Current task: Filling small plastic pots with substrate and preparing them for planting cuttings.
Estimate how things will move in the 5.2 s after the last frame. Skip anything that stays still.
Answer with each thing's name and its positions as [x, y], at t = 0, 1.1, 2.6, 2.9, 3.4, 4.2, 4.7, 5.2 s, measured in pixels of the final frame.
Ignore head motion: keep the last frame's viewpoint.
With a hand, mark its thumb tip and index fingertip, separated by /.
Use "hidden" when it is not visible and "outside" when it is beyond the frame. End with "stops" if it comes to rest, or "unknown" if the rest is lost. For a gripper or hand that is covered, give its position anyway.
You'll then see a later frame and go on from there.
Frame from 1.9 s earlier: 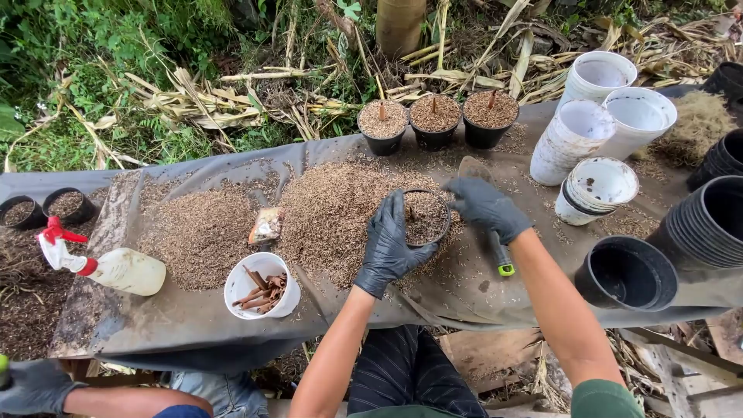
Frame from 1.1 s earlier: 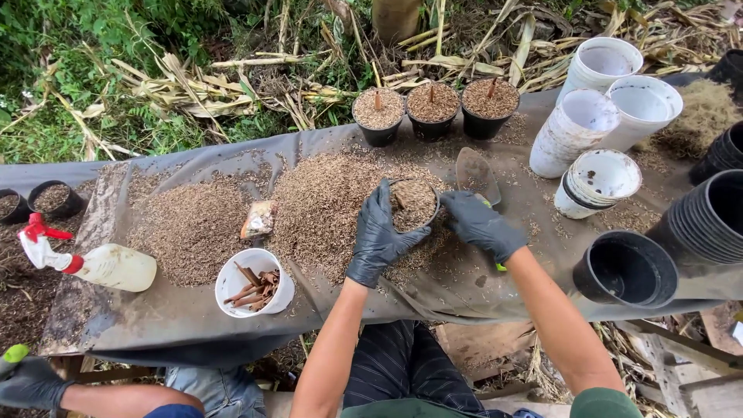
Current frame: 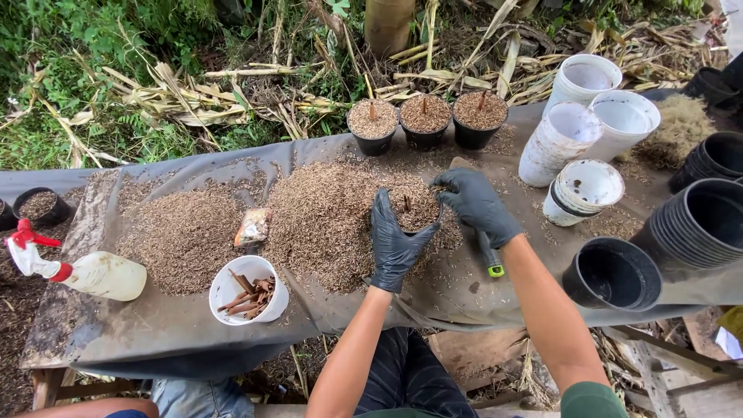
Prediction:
small black plastic pot with substrate and a cutting: [413, 209] [412, 218] [405, 221] stops
left hand: [443, 225]/[383, 186] [424, 246]/[386, 192] [425, 254]/[373, 192] [413, 236]/[392, 196] [412, 245]/[386, 202] [409, 244]/[395, 202] [407, 244]/[388, 205] [412, 243]/[371, 200]
right hand: [434, 200]/[433, 183] [443, 239]/[435, 229] [396, 196]/[387, 185] [407, 191]/[401, 185] [410, 245]/[397, 202] [414, 204]/[407, 186] [373, 206]/[360, 191] [400, 193]/[397, 184]

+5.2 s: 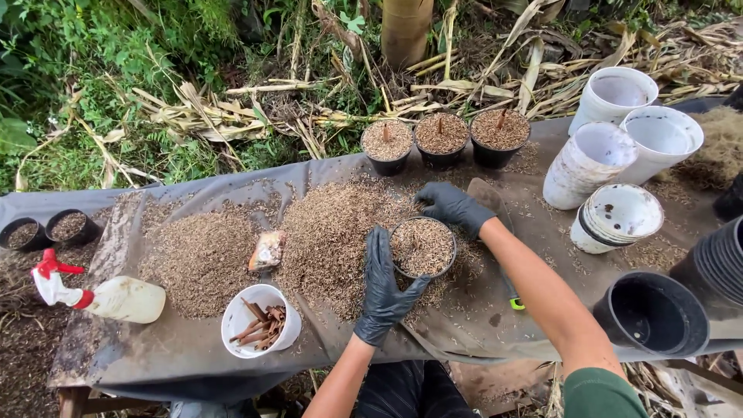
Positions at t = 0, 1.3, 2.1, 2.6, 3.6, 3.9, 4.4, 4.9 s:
left hand: [430, 275]/[386, 230] [450, 254]/[376, 208] [448, 279]/[390, 226] [425, 272]/[416, 233] [420, 284]/[430, 257] [419, 286]/[420, 254] [433, 282]/[424, 225] [431, 273]/[420, 225]
right hand: [418, 214]/[415, 204] [404, 234]/[407, 233] [433, 227]/[428, 220] [422, 278]/[423, 233] [427, 280]/[425, 242] [421, 275]/[421, 228] [421, 285]/[426, 235] [416, 280]/[416, 226]

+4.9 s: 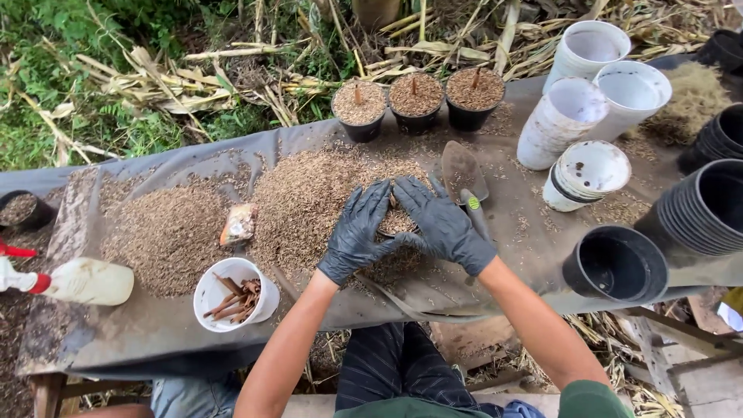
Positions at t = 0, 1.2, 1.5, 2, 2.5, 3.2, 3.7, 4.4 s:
left hand: [406, 236]/[393, 188] [407, 242]/[394, 183] [403, 246]/[384, 187] [402, 240]/[391, 201] [366, 232]/[361, 202] [333, 239]/[308, 214] [337, 235]/[306, 211] [406, 241]/[369, 189]
right hand: [391, 243]/[390, 189] [399, 242]/[394, 188] [402, 233]/[399, 185] [409, 240]/[416, 204] [404, 250]/[403, 228] [338, 202]/[338, 203] [340, 195]/[337, 198] [386, 181]/[377, 167]

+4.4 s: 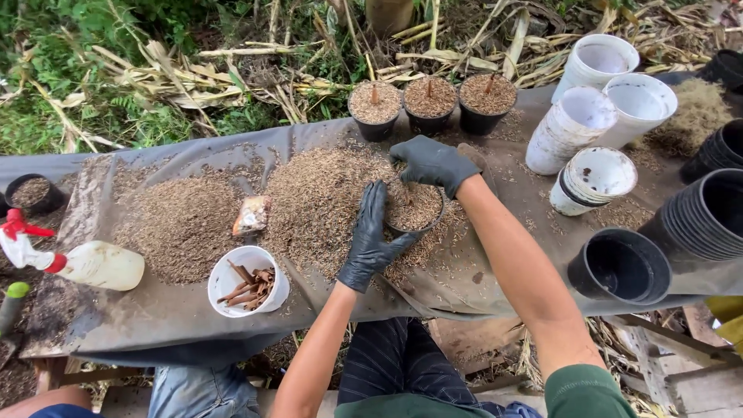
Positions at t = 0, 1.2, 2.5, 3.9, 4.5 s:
left hand: [419, 237]/[385, 184] [431, 227]/[389, 177] [434, 227]/[389, 179] [439, 223]/[389, 173] [422, 216]/[401, 168]
right hand: [401, 178]/[391, 164] [419, 183]/[420, 174] [437, 187]/[439, 184] [436, 184]/[438, 181] [419, 210]/[417, 169]

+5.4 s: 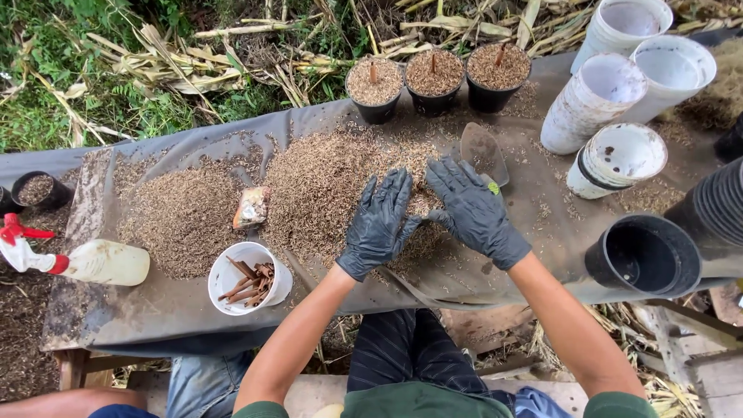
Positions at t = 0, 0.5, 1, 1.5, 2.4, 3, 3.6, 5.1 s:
left hand: [423, 219]/[414, 176] [422, 224]/[417, 191] [413, 227]/[415, 187] [421, 229]/[414, 188] [427, 213]/[410, 161] [432, 215]/[422, 168] [425, 222]/[417, 173] [421, 210]/[407, 160]
right hand: [425, 219]/[424, 174] [423, 224]/[422, 179] [422, 224]/[423, 179] [426, 220]/[420, 191] [412, 207]/[405, 158] [418, 222]/[416, 176] [421, 221]/[422, 173] [418, 204]/[407, 160]

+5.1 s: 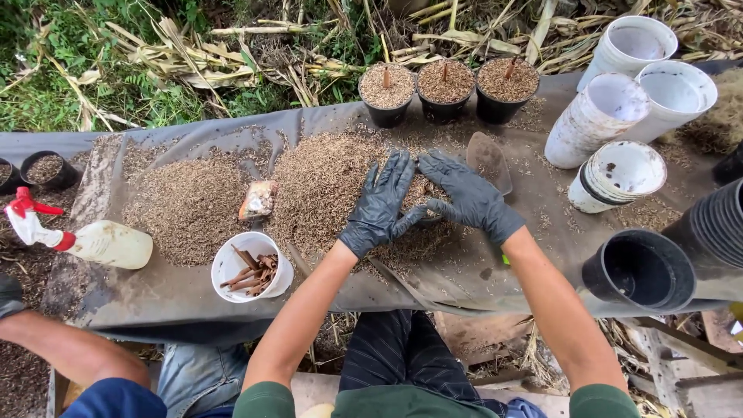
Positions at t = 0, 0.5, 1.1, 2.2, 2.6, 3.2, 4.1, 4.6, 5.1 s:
left hand: [427, 211]/[416, 162] [431, 215]/[420, 163] [425, 220]/[417, 177] [417, 223]/[425, 199] [432, 222]/[408, 162] [434, 226]/[430, 167] [424, 222]/[424, 197] [418, 220]/[424, 202] [431, 229]/[412, 176]
right hand: [424, 205]/[416, 162] [421, 223]/[420, 167] [426, 222]/[430, 181] [434, 224]/[435, 185] [428, 231]/[436, 163] [435, 231]/[428, 172] [433, 222]/[424, 203] [429, 222]/[420, 204] [431, 227]/[433, 187]

